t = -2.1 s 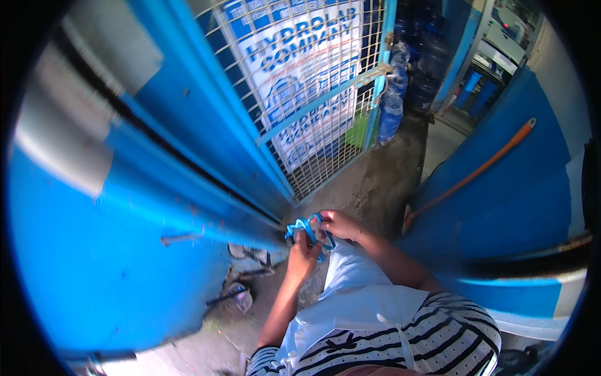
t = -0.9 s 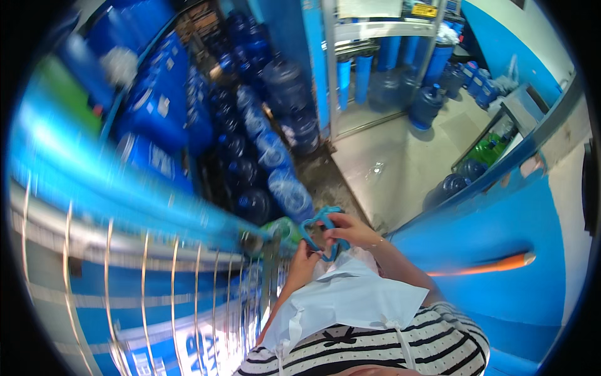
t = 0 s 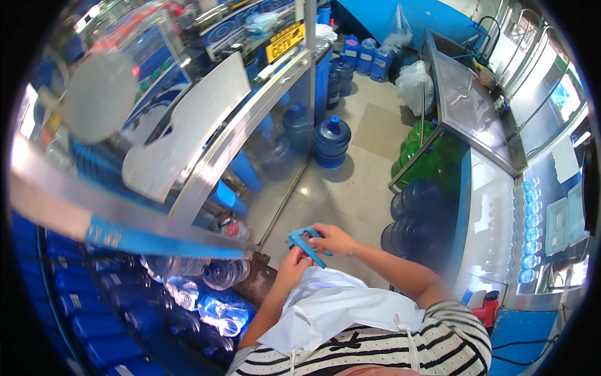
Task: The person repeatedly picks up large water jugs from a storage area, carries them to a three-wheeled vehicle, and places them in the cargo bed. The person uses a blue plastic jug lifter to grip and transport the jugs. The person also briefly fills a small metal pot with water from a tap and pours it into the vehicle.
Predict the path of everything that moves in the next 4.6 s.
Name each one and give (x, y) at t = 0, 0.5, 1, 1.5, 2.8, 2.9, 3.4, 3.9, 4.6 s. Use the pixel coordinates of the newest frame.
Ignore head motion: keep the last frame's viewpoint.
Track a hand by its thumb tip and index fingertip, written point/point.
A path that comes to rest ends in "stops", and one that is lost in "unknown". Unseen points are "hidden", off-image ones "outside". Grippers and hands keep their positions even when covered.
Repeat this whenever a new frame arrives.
blue plastic jug lifter: (306, 243) (400, 162) (385, 83) (404, 67) (379, 50) (384, 57) (380, 91) (378, 96) (367, 103)
left hand: (309, 259)/(310, 251) (394, 158)/(389, 158) (380, 81)/(377, 78) (399, 62)/(398, 60) (380, 48)/(382, 50) (383, 55)/(384, 58) (381, 80)/(381, 82) (372, 82)/(373, 84) (368, 103)/(367, 105)
right hand: (310, 241)/(307, 236) (414, 169)/(412, 166) (393, 84)/(390, 82) (408, 71)/(408, 72) (385, 54)/(384, 55) (387, 59)/(387, 61) (390, 103)/(389, 107) (387, 111)/(386, 113) (436, 129)/(443, 135)

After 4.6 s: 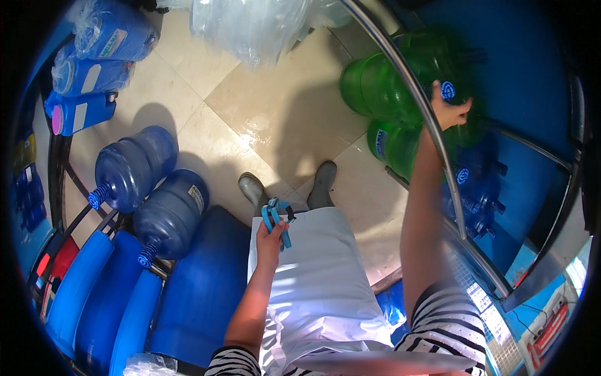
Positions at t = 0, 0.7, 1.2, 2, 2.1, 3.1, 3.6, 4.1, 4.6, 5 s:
blue plastic jug lifter: (276, 218) (303, 224) (308, 229) (289, 235) (290, 235) (332, 241) (339, 253) (361, 218) (343, 202) (349, 204)
green water jug: (393, 88) (356, 111) (320, 124) (250, 141) stops
green water jug: (398, 149) (398, 149) (398, 149) (414, 153) (413, 153) (356, 167) (350, 179) (351, 179) (351, 179) (355, 195)
left hand: (282, 221)/(281, 219) (310, 234)/(309, 230) (316, 238)/(315, 234) (296, 244)/(296, 240) (297, 244)/(297, 241) (337, 252)/(336, 246) (345, 260)/(343, 255) (369, 227)/(365, 225) (331, 212)/(317, 209) (339, 205)/(342, 194)
right hand: (438, 83)/(467, 101) (378, 174)/(381, 166) (351, 151)/(358, 142) (442, 168)/(460, 177) (451, 170)/(468, 182) (390, 215)/(388, 207) (350, 241)/(345, 228) (365, 235)/(364, 226) (362, 209)/(356, 205) (342, 218)/(339, 206)

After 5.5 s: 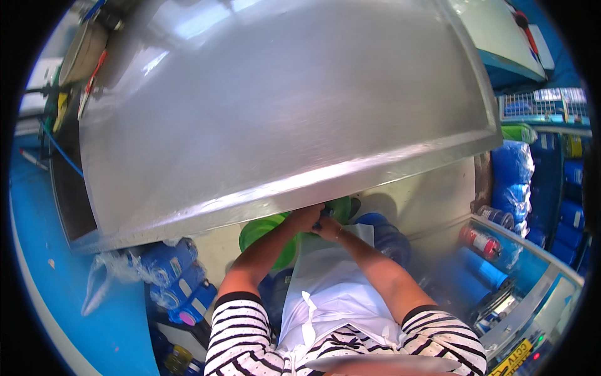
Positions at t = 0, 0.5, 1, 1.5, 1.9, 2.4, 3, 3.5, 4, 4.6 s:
blue plastic jug lifter: (321, 218) (357, 245) (462, 269) (530, 228) (550, 188) (562, 145) (554, 97) (541, 55) (518, 12) outside
green water jug: (333, 211) (362, 221) (472, 237) (537, 200) (551, 175) (560, 131) (550, 86) (534, 44) (509, 3) outside
left hand: (311, 224)/(312, 217) (349, 256)/(349, 248) (457, 284)/(462, 273) (526, 223)/(527, 222) (549, 190)/(548, 185) (561, 148)/(559, 145) (555, 102)/(554, 100) (541, 58)/(540, 57) (519, 14)/(517, 13) outside
right hand: (311, 229)/(313, 224) (347, 258)/(349, 255) (445, 288)/(444, 280) (526, 228)/(521, 228) (548, 192)/(544, 193) (561, 150)/(559, 151) (556, 104)/(553, 103) (543, 60)/(542, 61) (519, 15)/(518, 15) outside

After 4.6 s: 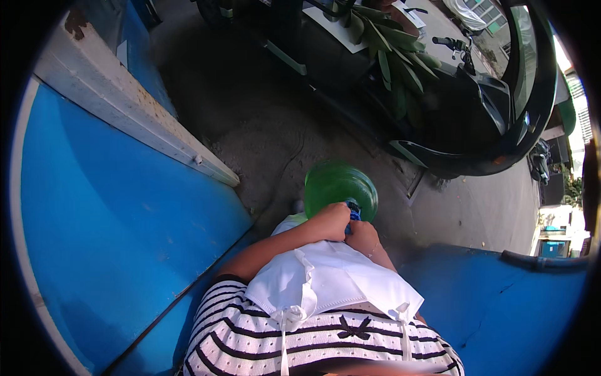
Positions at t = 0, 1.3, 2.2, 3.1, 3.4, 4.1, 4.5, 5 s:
blue plastic jug lifter: (352, 214) (243, 10) outside outside outside outside outside outside
green water jug: (340, 192) (227, 11) outside outside outside outside outside outside
left hand: (341, 230)/(343, 222) (233, 13)/(234, 12) outside outside outside outside outside outside
right hand: (344, 234)/(348, 231) (234, 17)/(239, 18) outside outside outside outside outside outside

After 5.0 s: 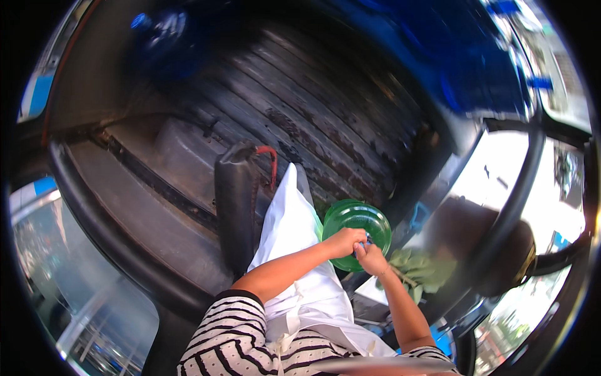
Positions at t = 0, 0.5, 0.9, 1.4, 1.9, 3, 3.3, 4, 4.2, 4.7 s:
blue plastic jug lifter: (363, 244) (295, 144) (231, 95) (221, 87) (227, 86) (104, 87) (91, 103) (152, 100) (222, 147) (336, 259)
green water jug: (356, 231) (298, 121) (249, 97) (245, 93) (248, 94) (139, 95) (135, 104) stops
left hand: (357, 248)/(363, 246) (292, 169)/(295, 156) (235, 110)/(225, 98) (242, 101)/(234, 103) (214, 81)/(226, 82) (97, 71)/(103, 78) (90, 115)/(91, 119) (154, 84)/(151, 96) (240, 115)/(228, 122) (369, 258)/(355, 264)
right hand: (354, 246)/(358, 256) (289, 175)/(302, 171) (239, 114)/(247, 105) (234, 87)/(234, 81) (251, 88)/(249, 91) (94, 79)/(99, 88) (91, 92)/(98, 88) (147, 92)/(152, 95) (231, 127)/(232, 135) (337, 255)/(333, 256)

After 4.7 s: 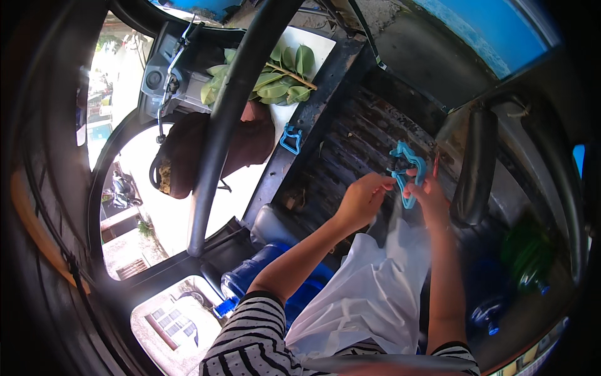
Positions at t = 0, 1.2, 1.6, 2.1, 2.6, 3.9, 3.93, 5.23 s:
blue plastic jug lifter: (408, 173) outside outside outside outside outside outside hidden
left hand: (380, 190)/(392, 180) (266, 23)/(260, 21) outside outside outside outside outside unknown
right hand: (409, 186)/(410, 172) outside outside outside outside outside outside unknown

